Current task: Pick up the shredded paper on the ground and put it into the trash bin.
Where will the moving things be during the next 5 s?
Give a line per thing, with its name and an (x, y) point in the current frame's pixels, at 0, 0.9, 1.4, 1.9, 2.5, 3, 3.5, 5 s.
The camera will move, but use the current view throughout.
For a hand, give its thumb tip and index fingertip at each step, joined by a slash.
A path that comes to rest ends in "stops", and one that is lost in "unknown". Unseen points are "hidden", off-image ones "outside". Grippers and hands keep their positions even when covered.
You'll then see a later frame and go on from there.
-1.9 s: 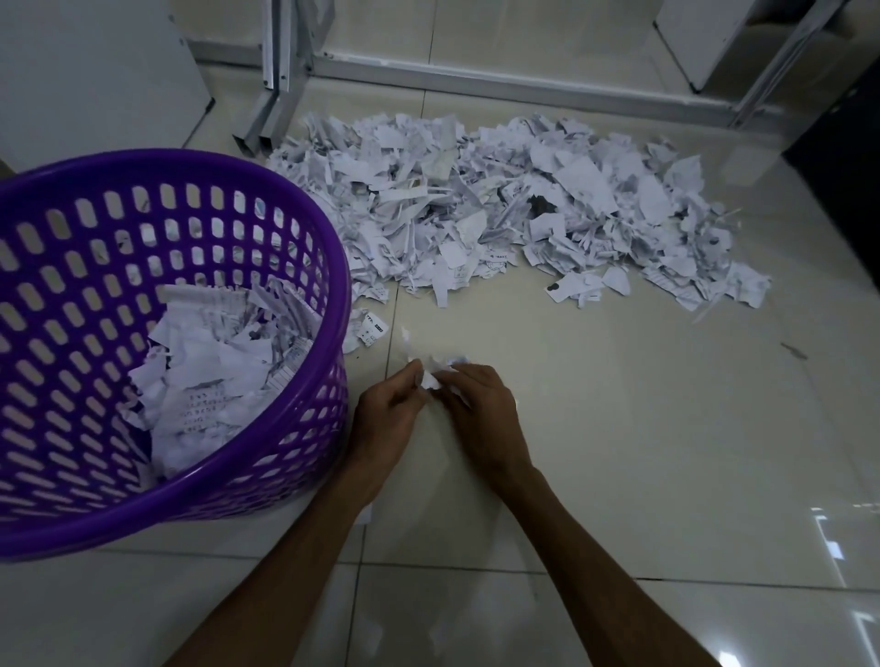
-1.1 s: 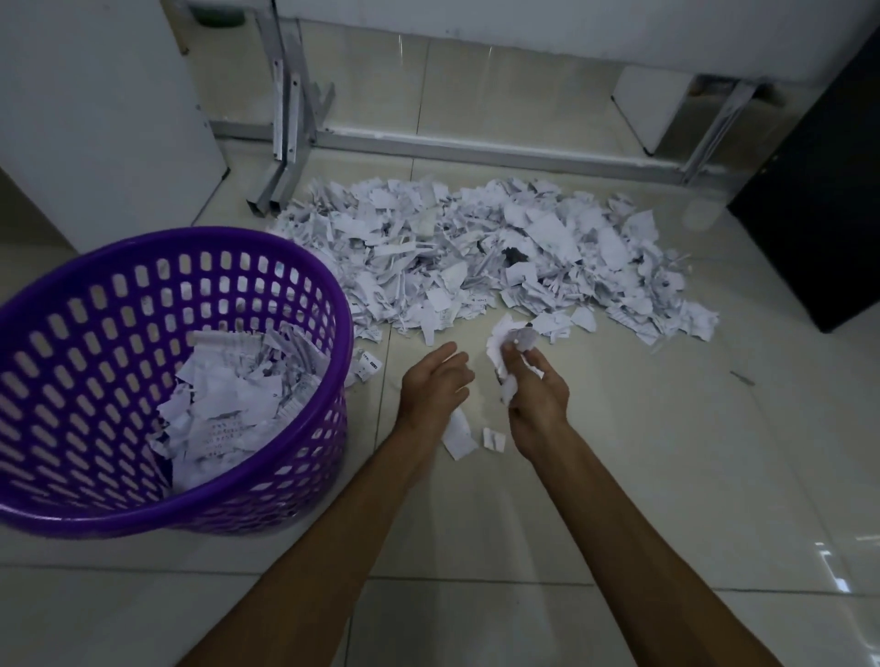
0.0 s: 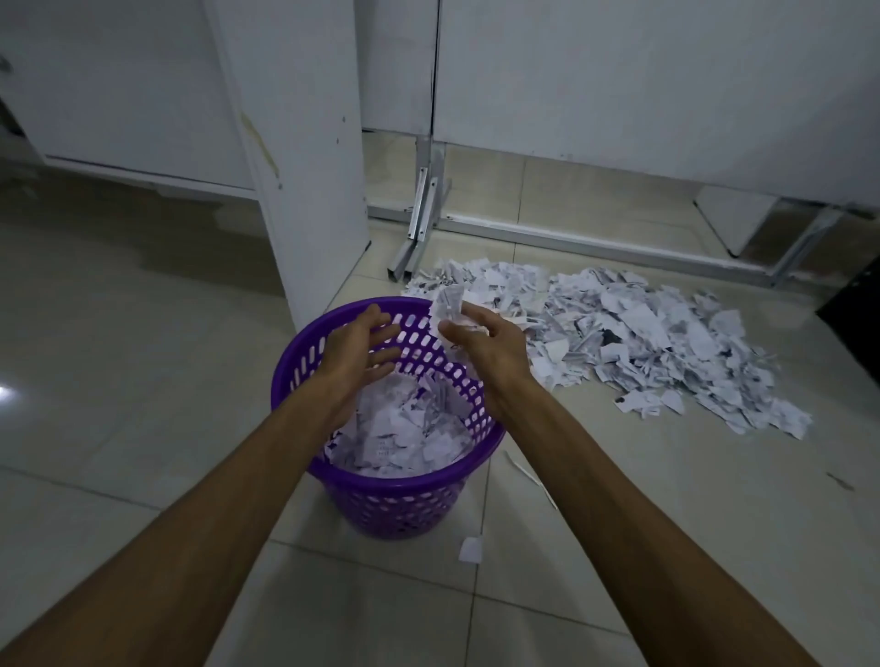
few paper scraps with a thin strip: (562, 483) (562, 483) (562, 483) (555, 475) (558, 473) (544, 484) (552, 479) hidden
small square paper scrap: (472, 550) (472, 550) (472, 550) (480, 536) (522, 500) (522, 488) (525, 483) hidden
left hand: (378, 312)/(393, 320) (630, 304)/(629, 311) (515, 516)/(519, 482) (479, 551)/(511, 521) (529, 501)/(500, 438) (530, 492)/(518, 467) (536, 482)/(530, 479) (526, 326)/(555, 301)
right hand: (431, 322)/(450, 304) (607, 396)/(601, 387) (562, 502)/(579, 476) (549, 495)/(549, 457) (548, 496)/(555, 454) (551, 490)/(547, 469) (559, 482)/(560, 481) (557, 377)/(552, 371)

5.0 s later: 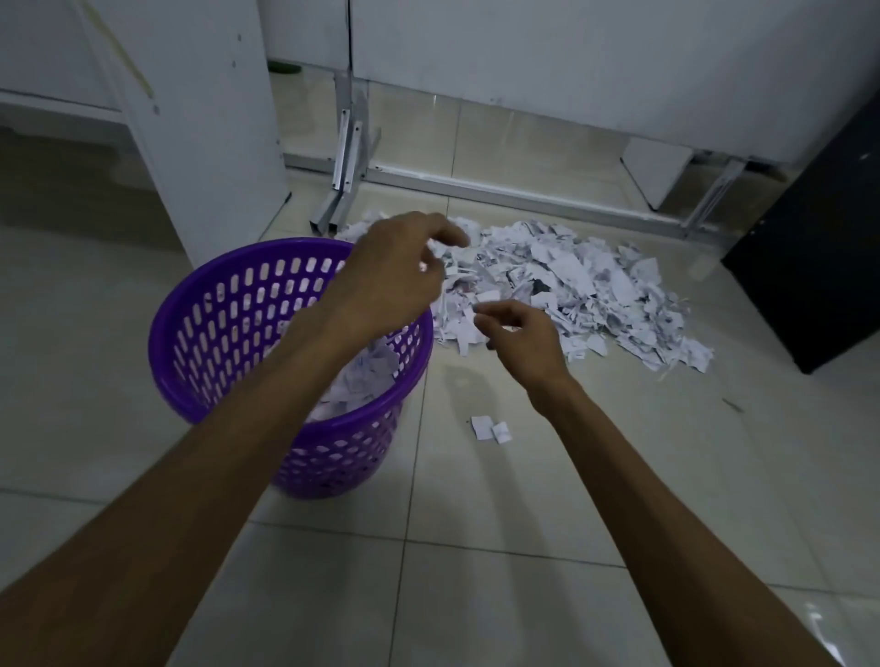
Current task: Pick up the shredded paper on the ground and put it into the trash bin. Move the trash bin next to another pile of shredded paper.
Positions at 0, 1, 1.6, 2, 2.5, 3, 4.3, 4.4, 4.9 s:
purple plastic trash basket: (300, 366) (300, 366) (300, 366) (300, 366) (300, 366) (311, 367) (556, 327) (554, 328) (570, 327)
pair of tiny paper scraps: (491, 429) (491, 417) (520, 338) hidden hidden hidden hidden hidden hidden
left hand: (439, 257)/(469, 229) (478, 430)/(474, 408) (514, 347)/(511, 323) (452, 191)/(452, 175) (290, 242)/(271, 208) (242, 280)/(235, 285) (499, 221)/(503, 224) (490, 221)/(494, 224) (387, 168)/(389, 179)
right hand: (479, 316)/(474, 311) (487, 413)/(492, 422) (511, 345)/(519, 352) (459, 264)/(471, 274) (391, 291)/(403, 275) (422, 300)/(429, 285) (657, 281)/(659, 281) (655, 277)/(665, 276) (487, 168)/(495, 155)

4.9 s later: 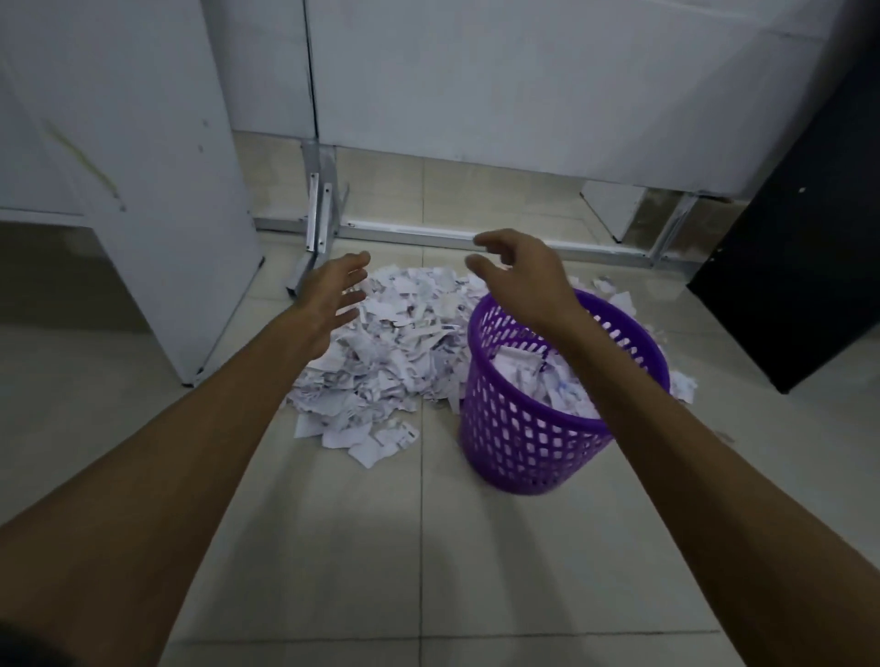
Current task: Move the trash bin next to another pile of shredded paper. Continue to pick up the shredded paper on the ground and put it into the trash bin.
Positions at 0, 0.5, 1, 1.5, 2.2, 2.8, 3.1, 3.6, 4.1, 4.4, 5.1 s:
large bundle of shredded paper: (344, 385) (344, 385) (344, 385) (344, 385) (290, 347) (324, 316) (348, 268) (434, 207) (553, 277) (556, 329) (542, 373)
left hand: (369, 254)/(371, 262) (317, 282)/(317, 289) (287, 346)/(281, 345) (290, 360)/(260, 341) (310, 363)/(318, 357) (340, 318)/(343, 305) (362, 280)/(362, 264) (439, 217)/(434, 203) (549, 270)/(547, 258) (546, 316)/(548, 307) (521, 293)/(530, 286)
right hand: (470, 253)/(476, 236) (353, 327)/(364, 319) (336, 390)/(374, 358) (312, 393)/(366, 358) (312, 364)/(334, 348) (361, 323)/(369, 311) (382, 287)/(392, 276) (455, 226)/(459, 215) (571, 279)/(567, 269) (568, 324)/(568, 318) (604, 325)/(599, 307)

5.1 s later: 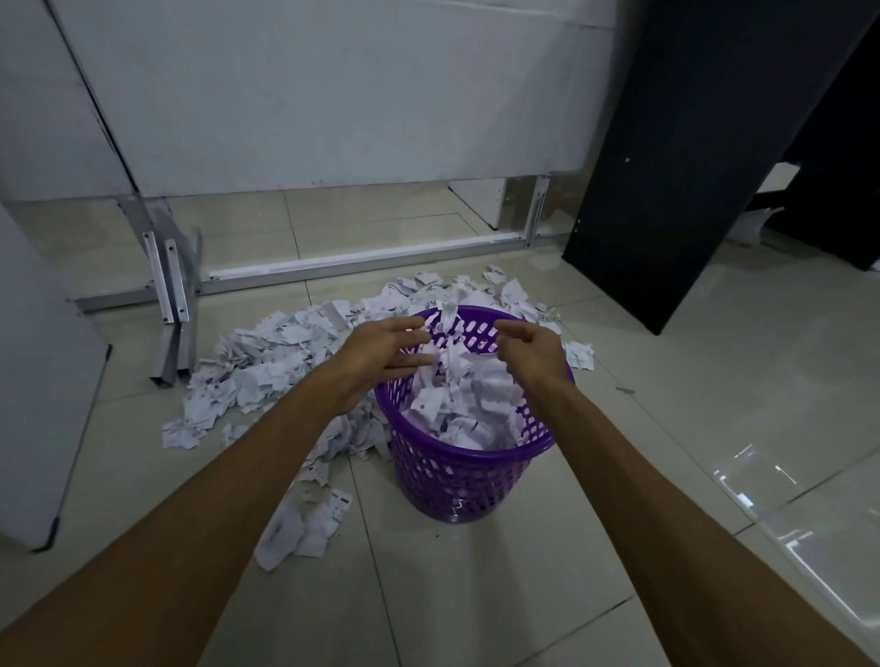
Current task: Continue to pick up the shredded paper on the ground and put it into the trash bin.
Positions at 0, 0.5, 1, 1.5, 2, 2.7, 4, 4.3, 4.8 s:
handful of torn paper pieces: (303, 525) (303, 525) (303, 525) (303, 525) (303, 525) (303, 525) (260, 523) (261, 521) (301, 418)
left hand: (418, 336)/(425, 323) (370, 328)/(365, 308) (391, 340)/(390, 329) (407, 311)/(404, 305) (430, 333)/(434, 312) (258, 388)/(262, 378) (207, 477)/(226, 471) (188, 479)/(212, 476) (197, 385)/(225, 389)
right hand: (505, 342)/(496, 325) (465, 326)/(460, 308) (449, 366)/(446, 367) (478, 362)/(475, 366) (497, 336)/(487, 330) (272, 364)/(268, 357) (207, 530)/(237, 488) (237, 525)/(223, 507) (255, 398)/(266, 396)

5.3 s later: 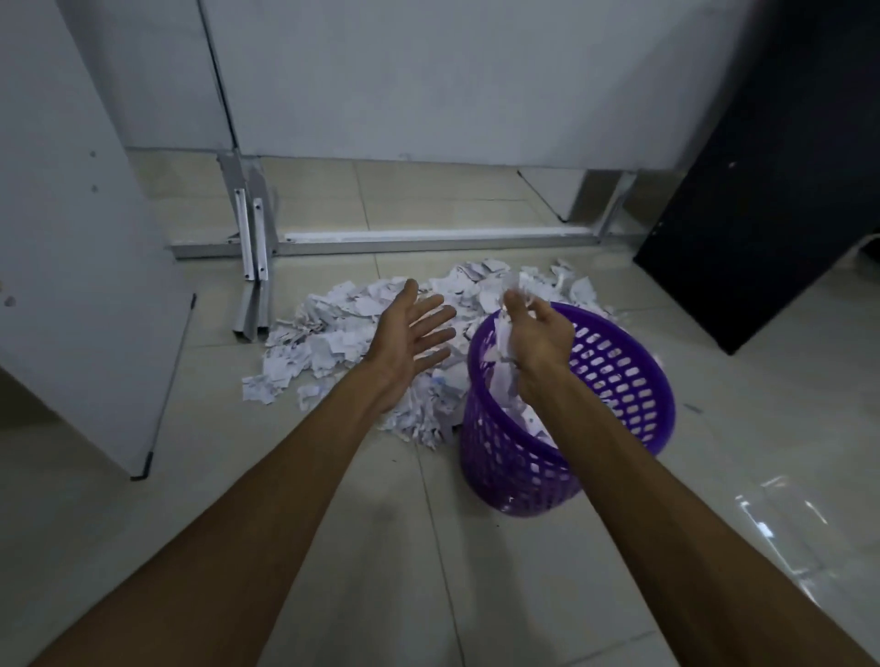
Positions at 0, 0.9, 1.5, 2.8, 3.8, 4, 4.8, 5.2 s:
large clump of shredded paper: (362, 390) (362, 390) (362, 390) (374, 322) (551, 372) (554, 387) (560, 411) (560, 411)
left hand: (418, 282)/(445, 300) (340, 317)/(361, 331) (298, 385)/(300, 384) (363, 315)/(362, 300) (537, 345)/(539, 334) (531, 328)/(531, 317) (504, 317)/(492, 306) (491, 332)/(517, 328)
right hand: (507, 292)/(518, 295) (398, 329)/(400, 324) (338, 410)/(376, 353) (360, 320)/(372, 331) (561, 380)/(577, 364) (575, 376)/(590, 359) (583, 327)/(590, 308) (554, 335)/(535, 303)

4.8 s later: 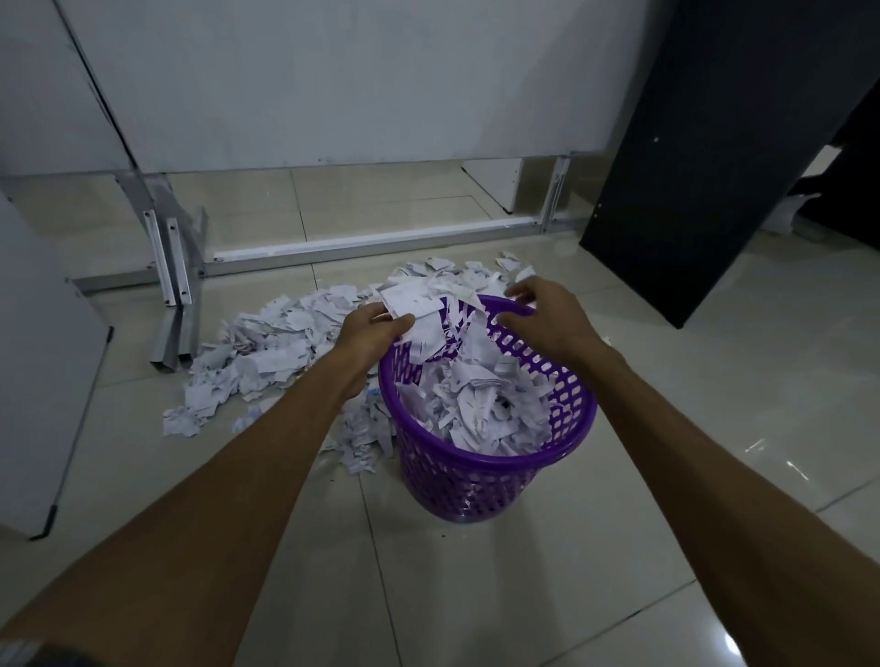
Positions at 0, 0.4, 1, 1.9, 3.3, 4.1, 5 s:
left hand: (411, 315)/(402, 305) (398, 332)/(424, 325) (387, 316)/(391, 316) (408, 325)/(414, 307) (392, 331)/(394, 319) (360, 338)/(361, 330) (238, 462)/(235, 437)
right hand: (497, 317)/(505, 296) (471, 328)/(451, 297) (522, 383)/(505, 402) (418, 327)/(425, 343) (442, 322)/(449, 315) (440, 379)/(446, 392) (293, 470)/(325, 407)

